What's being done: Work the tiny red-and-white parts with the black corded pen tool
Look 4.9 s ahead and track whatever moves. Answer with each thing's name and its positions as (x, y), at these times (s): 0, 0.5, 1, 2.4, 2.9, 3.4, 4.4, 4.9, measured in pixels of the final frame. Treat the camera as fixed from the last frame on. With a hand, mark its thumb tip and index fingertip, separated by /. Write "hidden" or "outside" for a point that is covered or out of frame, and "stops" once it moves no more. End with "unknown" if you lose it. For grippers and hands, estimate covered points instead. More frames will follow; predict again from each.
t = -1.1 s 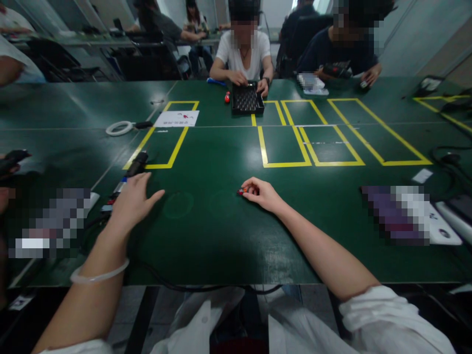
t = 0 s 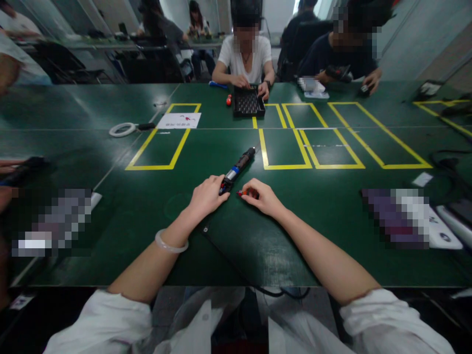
black corded pen tool with blue band: (235, 171) (251, 177) (252, 176) (140, 180) (121, 180) stops
tiny red-and-white part: (241, 194) (243, 196) (242, 196) (133, 202) (116, 204) (155, 181) (244, 193) (242, 194)
left hand: (228, 193)/(226, 178) (238, 199)/(241, 179) (244, 199)/(242, 179) (139, 199)/(128, 192) (122, 201)/(106, 203) (163, 185)/(159, 183) (243, 196)/(241, 195) (243, 196)/(241, 193)

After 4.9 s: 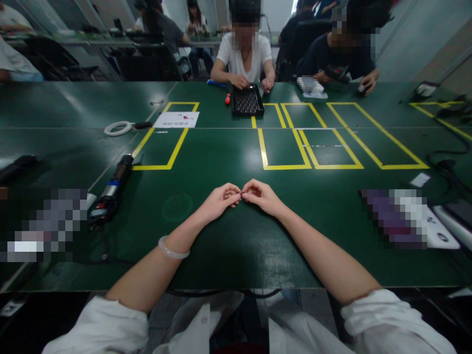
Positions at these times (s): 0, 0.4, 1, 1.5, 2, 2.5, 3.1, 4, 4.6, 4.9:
black corded pen tool with blue band: (114, 185) (114, 185) (114, 185) (115, 184) (146, 176) (232, 169) (249, 175) (250, 175) (240, 176) (197, 178)
tiny red-and-white part: (242, 195) (241, 196) (241, 197) (240, 196) (238, 197) (242, 194) (242, 195) (242, 195) (226, 197) (186, 200)
left hand: (243, 197)/(240, 194) (242, 200)/(239, 194) (198, 193)/(197, 185) (118, 209)/(103, 209) (153, 199)/(141, 195) (223, 196)/(222, 181) (234, 200)/(236, 181) (242, 198)/(240, 181) (228, 199)/(227, 181) (188, 201)/(183, 185)

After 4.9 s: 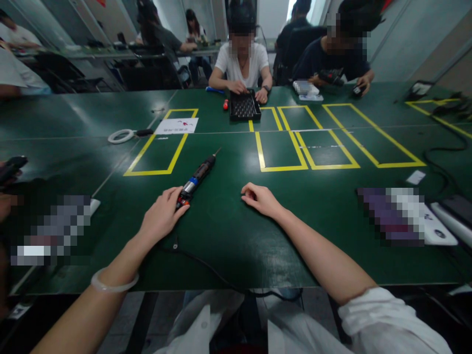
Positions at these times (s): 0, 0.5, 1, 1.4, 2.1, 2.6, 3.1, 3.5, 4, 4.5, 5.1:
black corded pen tool with blue band: (195, 181) (121, 188) (110, 191) stops
tiny red-and-white part: (185, 203) (118, 210) (105, 210) (185, 189) (239, 194) stops
left hand: (187, 204)/(183, 188) (121, 210)/(109, 201) (110, 211)/(99, 213) (187, 193)/(186, 190) (238, 191)/(239, 195) (240, 196)/(239, 196) (240, 195)/(238, 195) (240, 199)/(238, 195) (240, 200)/(239, 194) (241, 196)/(237, 194) (210, 192)/(209, 180)

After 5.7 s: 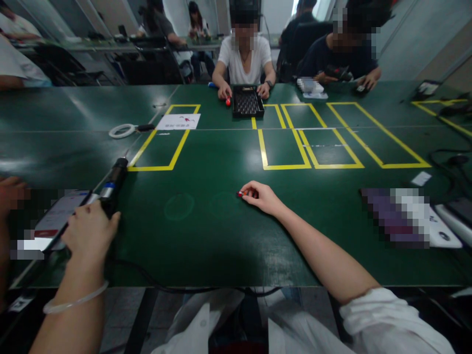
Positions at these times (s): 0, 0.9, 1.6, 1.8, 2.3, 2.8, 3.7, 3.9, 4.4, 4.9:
black corded pen tool with blue band: (110, 187) (200, 169) (252, 174) (251, 174) (252, 174) (249, 175) (155, 183) (133, 185) (136, 183) (136, 183)
tiny red-and-white part: (240, 195) (241, 194) (243, 194) (243, 194) (243, 193) (236, 193) (147, 205) (124, 208) (148, 188) (245, 189)
left hand: (121, 207)/(102, 206) (199, 194)/(197, 179) (239, 199)/(240, 177) (239, 198)/(239, 179) (244, 196)/(241, 180) (238, 196)/(238, 180) unknown

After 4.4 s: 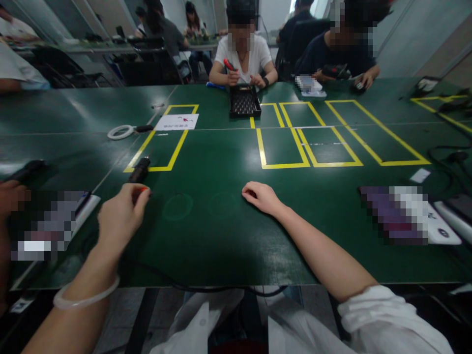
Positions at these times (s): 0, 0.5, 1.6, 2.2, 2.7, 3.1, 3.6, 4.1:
tiny red-and-white part: (145, 189) (243, 188) (242, 188) stops
left hand: (150, 193)/(145, 190) (245, 187)/(245, 175) (244, 192)/(242, 192) (242, 192)/(240, 190) (241, 195)/(239, 189) (242, 197)/(241, 191) (241, 194)/(240, 190) (235, 198)/(239, 186)
right hand: (245, 195)/(245, 197) (243, 194)/(242, 190) (242, 191)/(242, 186) (241, 192)/(243, 189) stops

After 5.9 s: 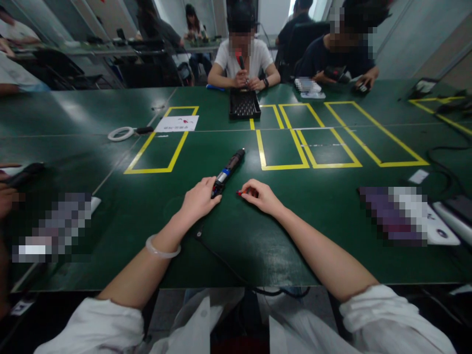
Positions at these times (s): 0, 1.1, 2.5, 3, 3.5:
black corded pen tool with blue band: (226, 172) (244, 176) (158, 183) (133, 185) (133, 182)
tiny red-and-white part: (240, 194) (235, 195) (149, 207) (127, 210) hidden
left hand: (220, 195)/(218, 179) (236, 199)/(237, 180) (152, 205)/(144, 192) (132, 207)/(121, 202) unknown

